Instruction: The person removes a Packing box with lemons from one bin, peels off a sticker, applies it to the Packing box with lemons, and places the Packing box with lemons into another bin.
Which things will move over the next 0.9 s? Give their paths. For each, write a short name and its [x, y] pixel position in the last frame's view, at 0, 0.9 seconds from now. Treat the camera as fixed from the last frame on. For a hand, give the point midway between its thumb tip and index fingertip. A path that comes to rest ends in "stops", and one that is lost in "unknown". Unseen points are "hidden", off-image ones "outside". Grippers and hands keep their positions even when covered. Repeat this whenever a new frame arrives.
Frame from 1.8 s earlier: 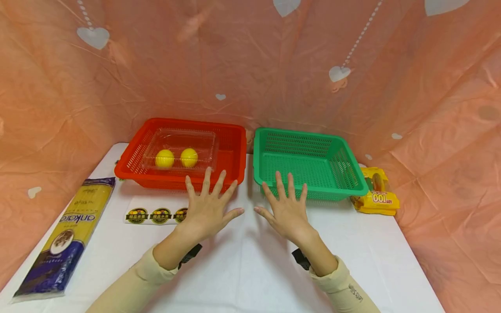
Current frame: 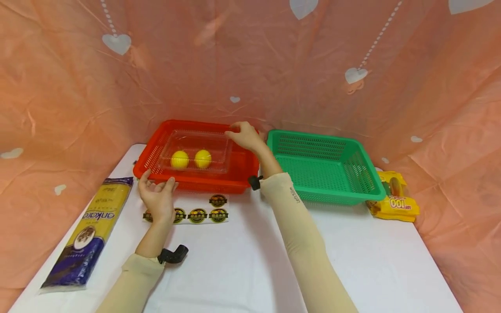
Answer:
right hand: [224, 130] [219, 140]

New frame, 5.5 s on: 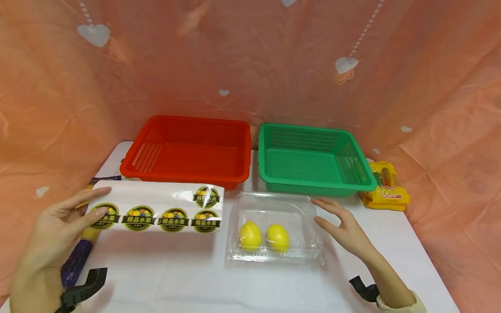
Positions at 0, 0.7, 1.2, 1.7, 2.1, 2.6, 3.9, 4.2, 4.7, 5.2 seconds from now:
white sheet of round stickers: [157, 207] [234, 220] [243, 233] [242, 241] [241, 244] [239, 239] [252, 268] [252, 270] [246, 270] [256, 273]
round black and yellow sticker: [206, 197] [280, 210] [274, 221] [267, 226] [264, 228] [266, 214] [266, 209] [266, 210] [267, 214] [265, 215]
left hand: [108, 202] [185, 206] [242, 202] [259, 221] [258, 228] [257, 217] [260, 221] [260, 223] stops
right hand: [309, 210] [289, 217] [282, 227] [276, 230] [275, 230] [268, 223] [267, 221] [267, 222] [268, 229] [269, 224]

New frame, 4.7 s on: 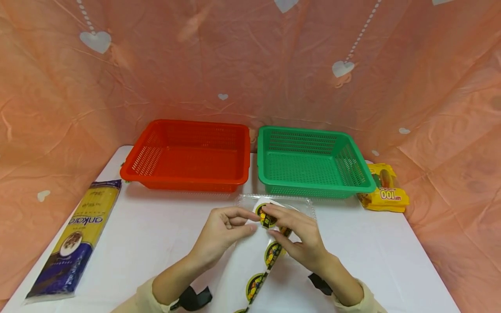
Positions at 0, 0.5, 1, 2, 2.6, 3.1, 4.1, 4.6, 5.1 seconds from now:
white sheet of round stickers: [245, 271] [255, 274] [252, 274] [249, 270] [181, 226] [179, 217] [177, 213] stops
round black and yellow sticker: [266, 216] [264, 217] [263, 217] [268, 214] [277, 206] [279, 205] [279, 204] [275, 204] [272, 206]
left hand: [256, 225] [257, 228] [256, 226] [255, 225] [201, 211] [202, 205] [250, 211] [270, 208] [264, 211]
right hand: [267, 230] [267, 225] [266, 223] [275, 215] [284, 206] [285, 205] [284, 205] [278, 209] [273, 213]

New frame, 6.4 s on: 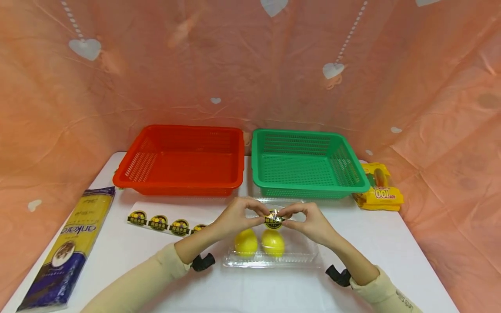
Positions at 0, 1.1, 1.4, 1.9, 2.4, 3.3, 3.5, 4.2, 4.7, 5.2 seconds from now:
left hand: [264, 219] [266, 221] [266, 221] [266, 220] [265, 218] [265, 206] [264, 206] [264, 206] [255, 202] [236, 211]
right hand: [276, 220] [273, 216] [273, 217] [269, 217] [274, 222] [273, 206] [273, 205] [275, 206] [283, 201] [353, 176]

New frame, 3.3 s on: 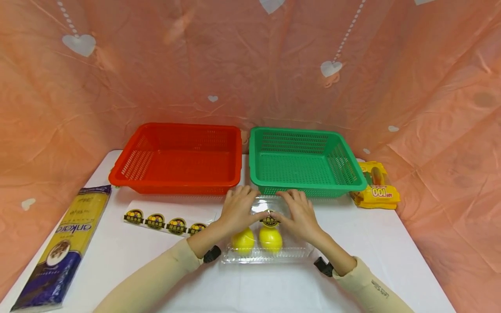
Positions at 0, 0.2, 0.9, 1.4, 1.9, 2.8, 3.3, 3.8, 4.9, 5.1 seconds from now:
clear plastic box with two lemons: [268, 230] [268, 230] [268, 230] [268, 230] [268, 230] [268, 230] [267, 230] [269, 225] [310, 150] [313, 144]
round black and yellow sticker: [270, 219] [270, 219] [270, 218] [270, 218] [270, 218] [271, 218] [270, 218] [271, 213] [311, 138] [314, 132]
left hand: [263, 205] [261, 205] [261, 205] [253, 201] [233, 210] [231, 220] [230, 220] [230, 219] [272, 136] [275, 131]
right hand: [270, 204] [271, 204] [273, 204] [281, 200] [350, 175] [353, 184] stops

